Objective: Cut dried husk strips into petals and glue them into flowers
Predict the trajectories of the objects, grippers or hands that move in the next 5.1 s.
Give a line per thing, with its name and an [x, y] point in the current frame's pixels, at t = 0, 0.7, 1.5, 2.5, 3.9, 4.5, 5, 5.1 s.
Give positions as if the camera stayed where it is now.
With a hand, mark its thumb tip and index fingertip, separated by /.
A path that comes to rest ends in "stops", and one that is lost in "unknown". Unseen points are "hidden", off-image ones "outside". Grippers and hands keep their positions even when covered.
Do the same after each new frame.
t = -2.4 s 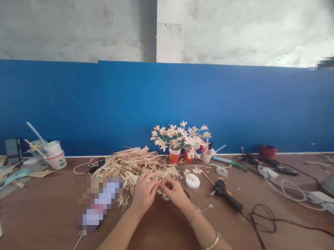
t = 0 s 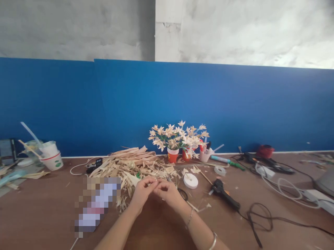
left hand: [157, 182]/[158, 185] [158, 183]/[159, 181] [157, 183]/[156, 188] [154, 180]/[155, 184] [156, 182]/[155, 188] [152, 178]/[152, 184] [153, 182]/[154, 174] [155, 183]/[157, 178]
right hand: [153, 190]/[156, 195] [159, 179]/[159, 186] [159, 183]/[159, 187] [159, 180]/[159, 184] [161, 184]/[158, 185] [163, 181]/[161, 183] stops

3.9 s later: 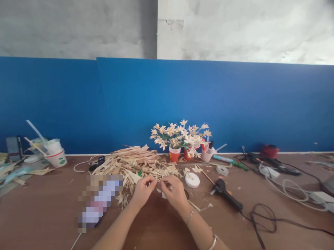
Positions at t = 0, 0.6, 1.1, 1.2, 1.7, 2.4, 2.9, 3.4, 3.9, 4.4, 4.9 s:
black-handled scissors: [186, 194] [186, 194] [186, 194] [186, 194] [186, 194] [186, 194] [186, 194] [186, 194] [176, 189] [178, 189] [174, 189]
left hand: [157, 181]/[157, 187] [153, 177]/[154, 182] [154, 180]/[155, 172] [156, 182]/[158, 176] [155, 177]/[156, 178] [157, 177]/[158, 170] [163, 181]/[162, 185] [160, 180]/[159, 186] [155, 175]/[153, 178] [153, 173]/[151, 176] [153, 173]/[152, 175]
right hand: [163, 182]/[160, 184] [165, 180]/[162, 182] [165, 178]/[163, 181] [164, 179]/[162, 182] [162, 180]/[161, 186] [159, 181]/[158, 182] [162, 179]/[163, 184] [168, 176]/[168, 179] [181, 192]/[178, 186] [181, 191]/[178, 188] [178, 194]/[172, 188]

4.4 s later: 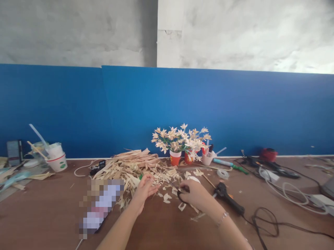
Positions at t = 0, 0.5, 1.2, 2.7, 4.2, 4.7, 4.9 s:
black-handled scissors: [180, 193] [176, 192] [166, 193] [192, 198] stops
thin dried husk strip: [156, 182] [155, 183] [154, 184] [165, 187] stops
left hand: [154, 176]/[153, 179] [154, 176]/[153, 179] [155, 179]/[153, 180] [164, 188]/[164, 193] stops
right hand: [183, 195]/[180, 192] [180, 198]/[174, 192] [174, 199]/[167, 198] [167, 182]/[167, 188] [167, 187]/[167, 192] stops

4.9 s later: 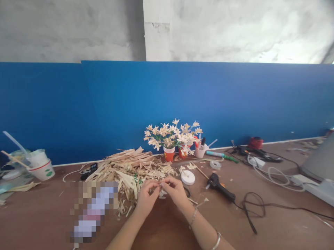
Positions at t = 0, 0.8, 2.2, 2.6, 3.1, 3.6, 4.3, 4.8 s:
thin dried husk strip: [160, 184] [160, 185] [158, 182] [157, 184] [158, 186] [161, 187] [160, 192] [159, 187]
left hand: [159, 186]/[160, 191] [158, 186]/[159, 191] [154, 182]/[155, 185] [154, 184]/[155, 189] [155, 187]/[157, 190] [157, 186]/[159, 188] [159, 192]/[162, 195] [155, 188]/[157, 190]
right hand: [162, 183]/[162, 187] [160, 185]/[161, 187] [160, 185]/[161, 189] [162, 191]/[158, 192] [160, 187]/[161, 191] [160, 191]/[162, 191] [160, 197]/[161, 199] [160, 190]/[160, 191]

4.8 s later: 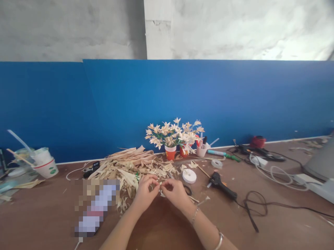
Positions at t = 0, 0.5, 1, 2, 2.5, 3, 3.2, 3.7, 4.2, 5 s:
left hand: [157, 186]/[158, 188] [157, 186]/[159, 188] [158, 187]/[160, 189] [155, 181]/[155, 185] [156, 182]/[156, 186] [157, 184]/[157, 187] [156, 182]/[156, 186] [156, 183]/[157, 186] [154, 181]/[155, 184] [153, 180]/[153, 184]
right hand: [162, 188]/[161, 189] [161, 189]/[162, 192] [161, 185]/[162, 189] [166, 178]/[168, 182] [163, 186]/[161, 178] [163, 185]/[160, 187] [163, 186]/[160, 181] [163, 186]/[160, 184] [165, 185]/[161, 181] [168, 182]/[165, 183]

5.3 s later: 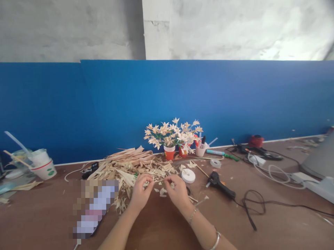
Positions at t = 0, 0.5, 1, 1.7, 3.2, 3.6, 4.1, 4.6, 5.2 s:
left hand: [152, 181]/[153, 185] [157, 185]/[158, 178] [157, 185]/[159, 187] [156, 185]/[159, 186] [159, 184]/[161, 186] [160, 184]/[160, 189] [164, 186]/[164, 193] stops
right hand: [167, 181]/[164, 183] [165, 183]/[162, 185] [163, 184]/[160, 187] [162, 185]/[160, 185] [159, 185]/[160, 189] [161, 184]/[159, 183] [163, 182]/[164, 188] stops

